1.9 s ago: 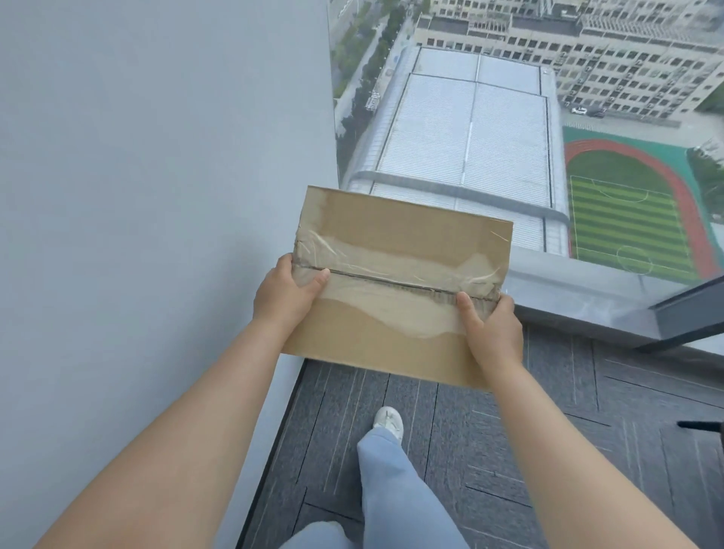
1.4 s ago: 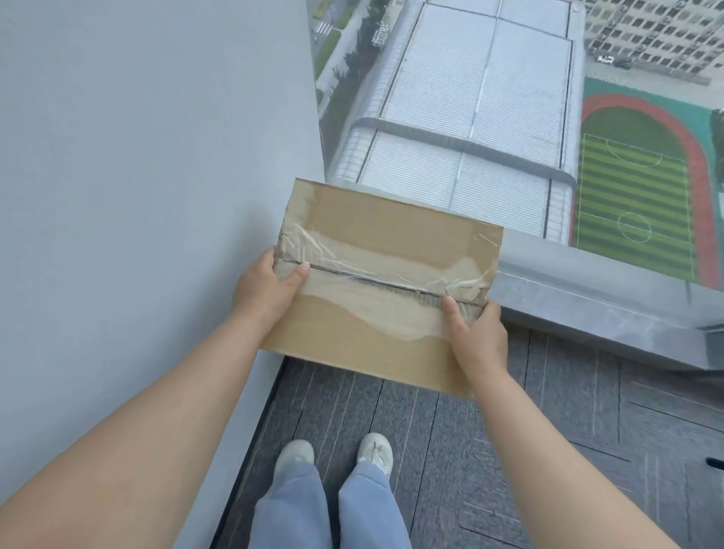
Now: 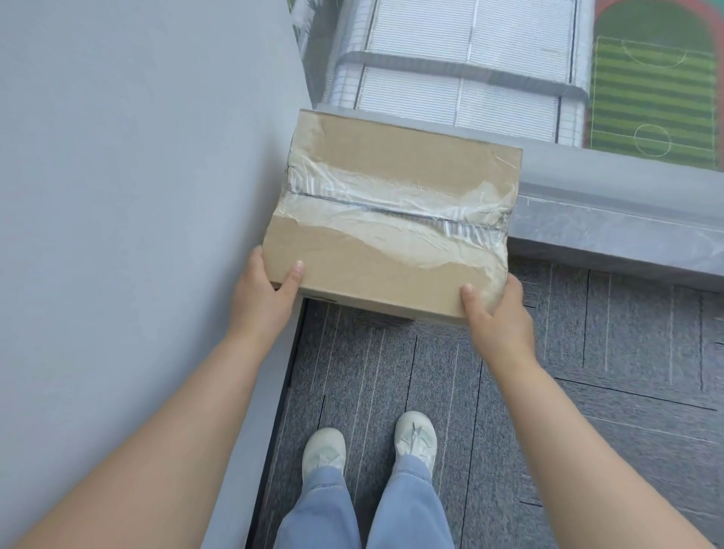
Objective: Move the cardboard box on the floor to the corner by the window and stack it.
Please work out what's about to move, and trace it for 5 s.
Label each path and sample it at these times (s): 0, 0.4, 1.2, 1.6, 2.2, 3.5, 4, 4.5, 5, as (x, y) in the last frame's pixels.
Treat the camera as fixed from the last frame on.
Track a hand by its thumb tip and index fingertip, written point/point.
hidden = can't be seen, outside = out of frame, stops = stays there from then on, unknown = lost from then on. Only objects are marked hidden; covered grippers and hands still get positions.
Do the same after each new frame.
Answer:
cardboard box with wide pale tape marks: (394, 213) (397, 198) (395, 194) (395, 194) (400, 188) hidden hidden hidden hidden
left hand: (299, 262)/(268, 246) (301, 237)/(270, 217) (299, 238)/(274, 221) (299, 238)/(273, 220) (307, 254)/(278, 225) unknown
right hand: (468, 284)/(504, 272) (466, 266)/(500, 255) (464, 261)/(499, 250) (464, 261)/(500, 251) (486, 280)/(516, 241) unknown

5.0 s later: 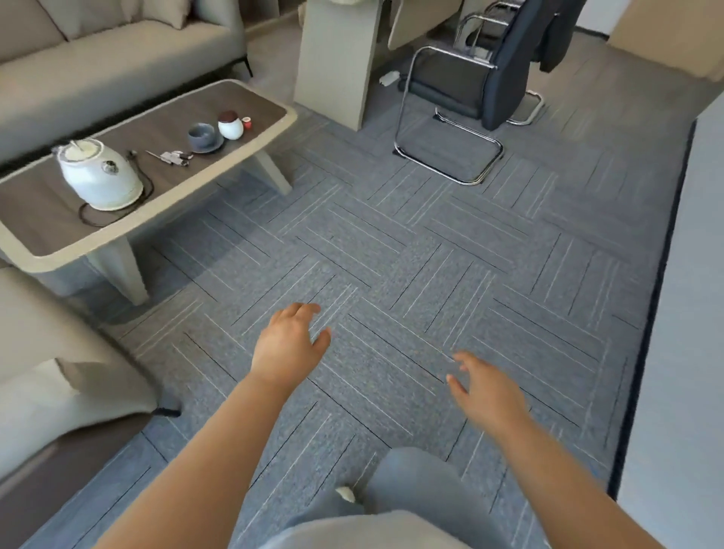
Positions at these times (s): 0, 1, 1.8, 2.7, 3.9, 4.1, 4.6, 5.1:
left hand: (328, 326)/(317, 302) (326, 118)/(317, 114) (330, 19)/(324, 18) outside outside outside outside outside
right hand: (448, 369)/(454, 349) (394, 101)/(396, 98) (391, 44)/(394, 46) outside outside outside outside outside

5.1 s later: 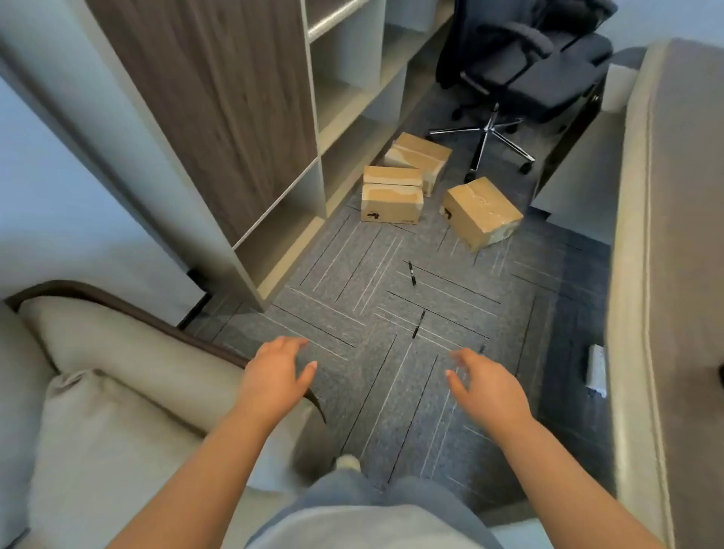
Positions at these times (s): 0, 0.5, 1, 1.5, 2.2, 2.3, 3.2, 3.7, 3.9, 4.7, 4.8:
cardboard box with clear tape: (482, 213) (482, 213) (482, 213) (482, 213) (482, 213) (482, 213) (486, 207) (511, 148) (517, 122) (557, 105) (566, 117)
left hand: (313, 357)/(303, 334) (415, 215)/(408, 203) (407, 163)/(397, 159) (450, 82)/(449, 79) (488, 147)/(487, 143) (486, 160)/(486, 156) (477, 187)/(467, 181) (499, 124)/(485, 120) (505, 96)/(491, 91) (548, 65)/(543, 57) (559, 74)/(555, 67)
right hand: (448, 365)/(451, 346) (518, 292)/(524, 286) (510, 148)/(512, 146) (512, 122)/(517, 126) (518, 178)/(525, 183) (514, 186)/(521, 191) (496, 212)/(509, 226) (530, 149)/(544, 163) (539, 124)/(553, 139) (574, 109)/(594, 133) (579, 123)/(597, 150)

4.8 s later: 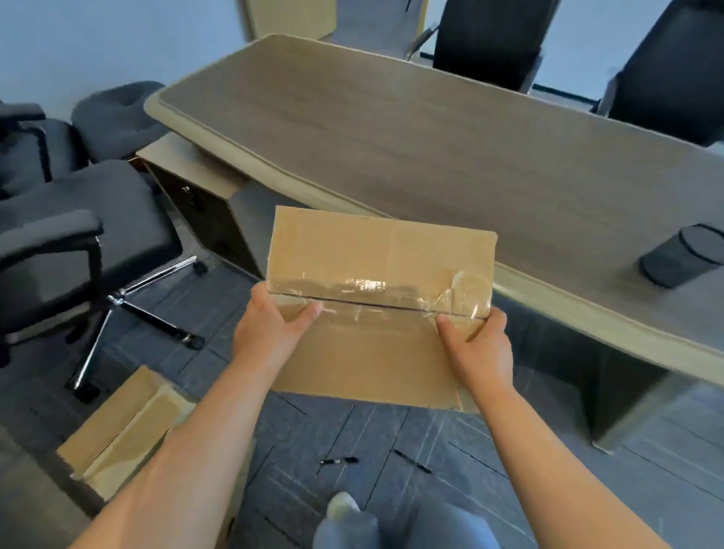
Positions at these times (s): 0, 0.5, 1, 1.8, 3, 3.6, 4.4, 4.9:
cardboard box with clear tape: (380, 306) (722, 408) outside outside outside outside outside outside
left hand: (320, 299)/(275, 287) (669, 366)/(603, 322) outside outside outside outside outside outside
right hand: (442, 313)/(481, 305) outside outside outside outside outside outside outside

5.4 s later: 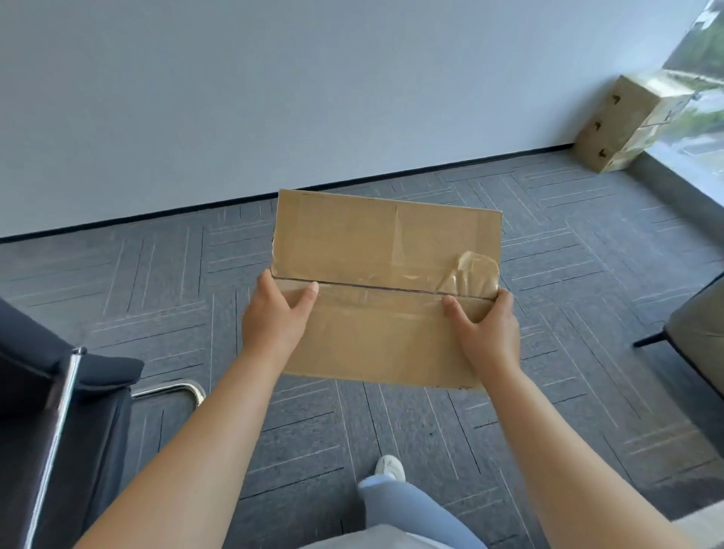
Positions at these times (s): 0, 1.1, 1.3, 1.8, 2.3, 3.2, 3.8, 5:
cardboard box with clear tape: (386, 290) (459, 96) (485, 87) (541, 58) (552, 32) (633, 4) outside (692, 32)
left hand: (313, 278)/(273, 267) (423, 78)/(406, 76) (452, 69)/(436, 68) (510, 44)/(492, 44) (527, 20)/(513, 21) outside outside (678, 21)/(669, 24)
right hand: (448, 295)/(485, 290) (493, 103)/(519, 112) (516, 95)/(541, 104) (571, 61)/(593, 69) (578, 36)/(595, 44) (658, 6)/(674, 11) (679, 0)/(693, 9) (709, 36)/(716, 46)

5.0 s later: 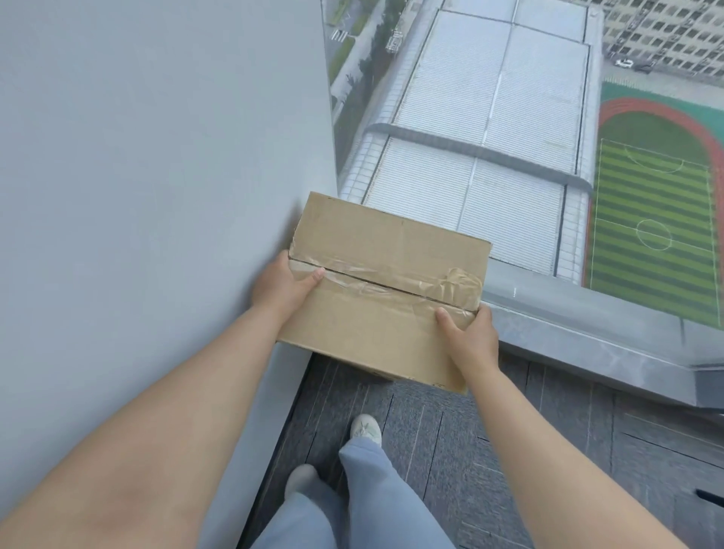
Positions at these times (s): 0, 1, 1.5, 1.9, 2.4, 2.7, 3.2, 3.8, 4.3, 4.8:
cardboard box with clear tape: (382, 290) (383, 288) (377, 287) (374, 292) (382, 273) (384, 286) (388, 289) (390, 288) (393, 287) (400, 286)
left hand: (322, 268)/(300, 261) (329, 271)/(307, 251) (311, 309)/(281, 291) (304, 319)/(282, 302) (311, 300)/(288, 283) (316, 311)/(295, 295) (318, 316)/(296, 299) (319, 317)/(296, 300) (324, 315)/(303, 293) (420, 287)/(415, 264)
right hand: (440, 307)/(466, 308) (429, 306)/(454, 308) (424, 339)/(456, 335) (422, 352)/(449, 344) (429, 335)/(459, 328) (433, 347)/(463, 340) (437, 351)/(466, 344) (436, 351)/(466, 344) (441, 357)/(463, 347) (509, 343)/(523, 329)

